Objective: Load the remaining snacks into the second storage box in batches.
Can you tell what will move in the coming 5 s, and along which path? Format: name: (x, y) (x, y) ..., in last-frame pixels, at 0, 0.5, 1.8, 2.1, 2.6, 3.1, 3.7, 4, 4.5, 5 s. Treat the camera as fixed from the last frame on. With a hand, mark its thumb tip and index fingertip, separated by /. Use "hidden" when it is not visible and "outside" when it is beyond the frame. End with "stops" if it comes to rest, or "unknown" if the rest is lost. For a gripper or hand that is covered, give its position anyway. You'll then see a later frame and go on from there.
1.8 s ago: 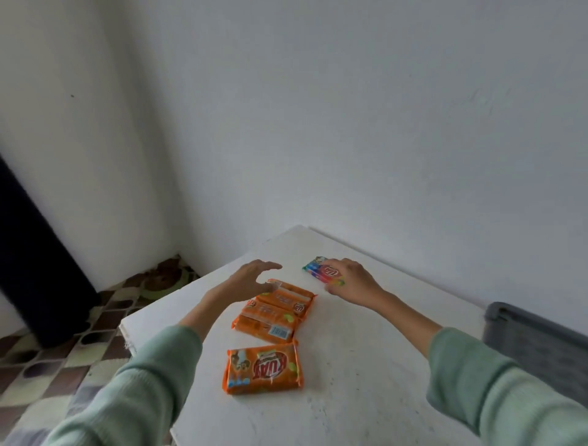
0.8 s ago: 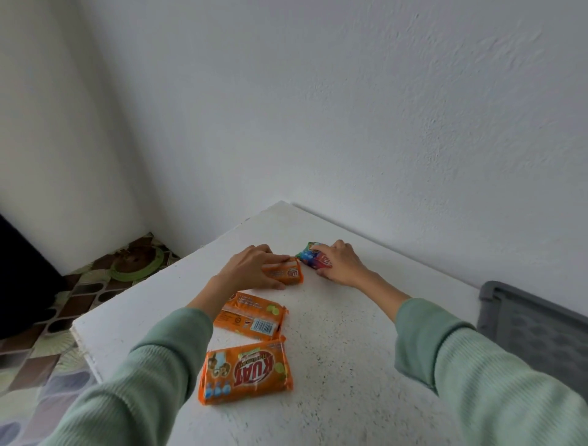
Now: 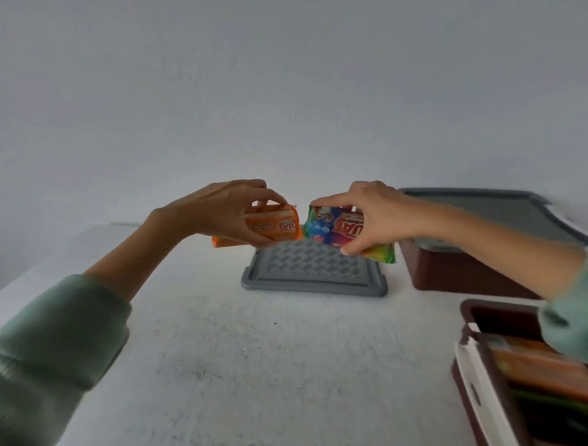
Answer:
multicolored snack packet: (350, 232) outside hidden hidden hidden hidden hidden hidden outside hidden
orange snack packet: (257, 226) (576, 376) outside outside outside outside outside outside outside hidden
orange snack packet: (61, 327) (61, 327) (61, 327) (61, 327) (61, 327) (58, 325) (50, 333) (93, 292) (419, 303) outside
orange snack packet: (62, 366) (62, 366) (62, 366) (62, 366) (62, 366) (71, 374) (109, 348) (206, 288) (551, 327) outside
left hand: (280, 243)/(292, 202) outside (465, 313)/(457, 291) (170, 277)/(172, 264) (14, 325)/(22, 301) (33, 330)/(46, 307) (68, 329)/(73, 292) (116, 299)/(131, 256) (473, 334)/(486, 268) outside
right hand: (334, 249)/(306, 195) outside (508, 349)/(469, 310) (236, 284)/(216, 259) (36, 358)/(14, 331) (52, 391)/(21, 361) (90, 365)/(50, 348) (189, 308)/(149, 277) (549, 368)/(476, 284) outside

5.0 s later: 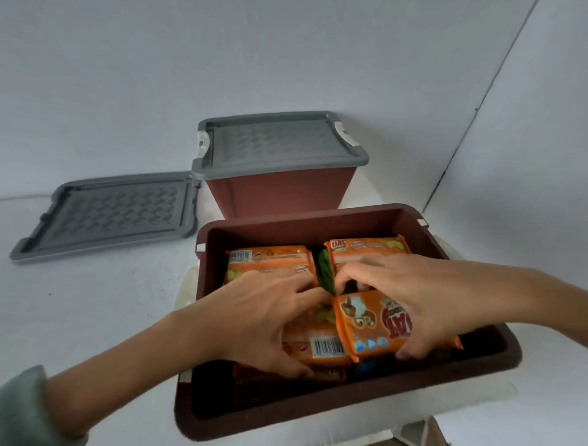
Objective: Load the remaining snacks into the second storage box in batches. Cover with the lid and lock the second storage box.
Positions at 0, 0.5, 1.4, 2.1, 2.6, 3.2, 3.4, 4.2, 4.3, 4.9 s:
orange snack packet: (294, 340) (295, 349) (293, 359) hidden hidden hidden hidden hidden hidden hidden
orange snack packet: (395, 323) (407, 333) (407, 342) hidden hidden hidden hidden hidden hidden hidden
gray plastic lid: (115, 212) (115, 212) (115, 212) (115, 212) (129, 215) (107, 218) (52, 194) (337, 285) (342, 293) (334, 279)
left hand: (327, 375)/(344, 291) (321, 382)/(335, 308) (337, 362)/(332, 321) (100, 177)/(106, 168) (85, 206)/(73, 196) (55, 208)/(42, 205) outside (263, 280)/(216, 248) (271, 286)/(229, 260) (272, 274)/(226, 240)
right hand: (381, 358)/(327, 297) (380, 360)/(336, 303) (353, 368)/(340, 320) (125, 200)/(126, 173) (145, 208)/(168, 179) (133, 205)/(162, 183) (96, 178)/(125, 144) (397, 264)/(405, 208) (397, 271)/(402, 228) (404, 246)/(400, 216)

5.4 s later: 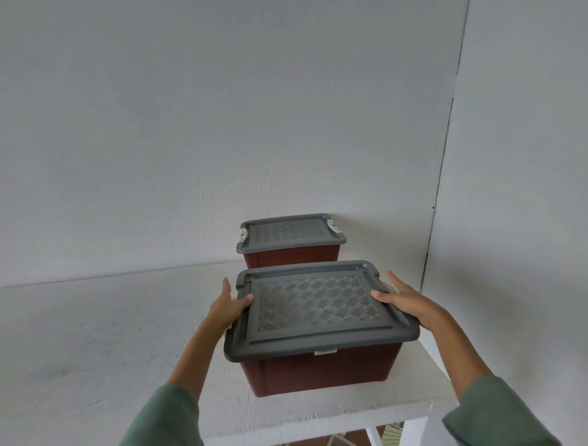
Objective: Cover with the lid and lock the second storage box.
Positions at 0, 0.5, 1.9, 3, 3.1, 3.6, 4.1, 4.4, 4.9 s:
gray plastic lid: (317, 304) (314, 304) (317, 307) (155, 321) (155, 320) (139, 320) (156, 286) (168, 265) (180, 245)
maroon storage box: (321, 360) (321, 360) (320, 363) (134, 379) (134, 379) (116, 378) (143, 329) (159, 302) (172, 274)
left hand: (251, 295)/(225, 278) (249, 300)/(241, 278) (245, 294)/(253, 280) (74, 307)/(89, 288) (81, 305)/(94, 287) (119, 317)/(138, 314) (137, 278)/(129, 301) (151, 261)/(145, 280) (165, 242)/(157, 257)
right hand: (368, 292)/(381, 271) (371, 292)/(376, 269) (366, 284)/(374, 270) (211, 295)/(231, 276) (205, 301)/(224, 277) (127, 320)/(162, 312) (170, 289)/(178, 277) (182, 269)/(187, 261) (193, 248)/(197, 242)

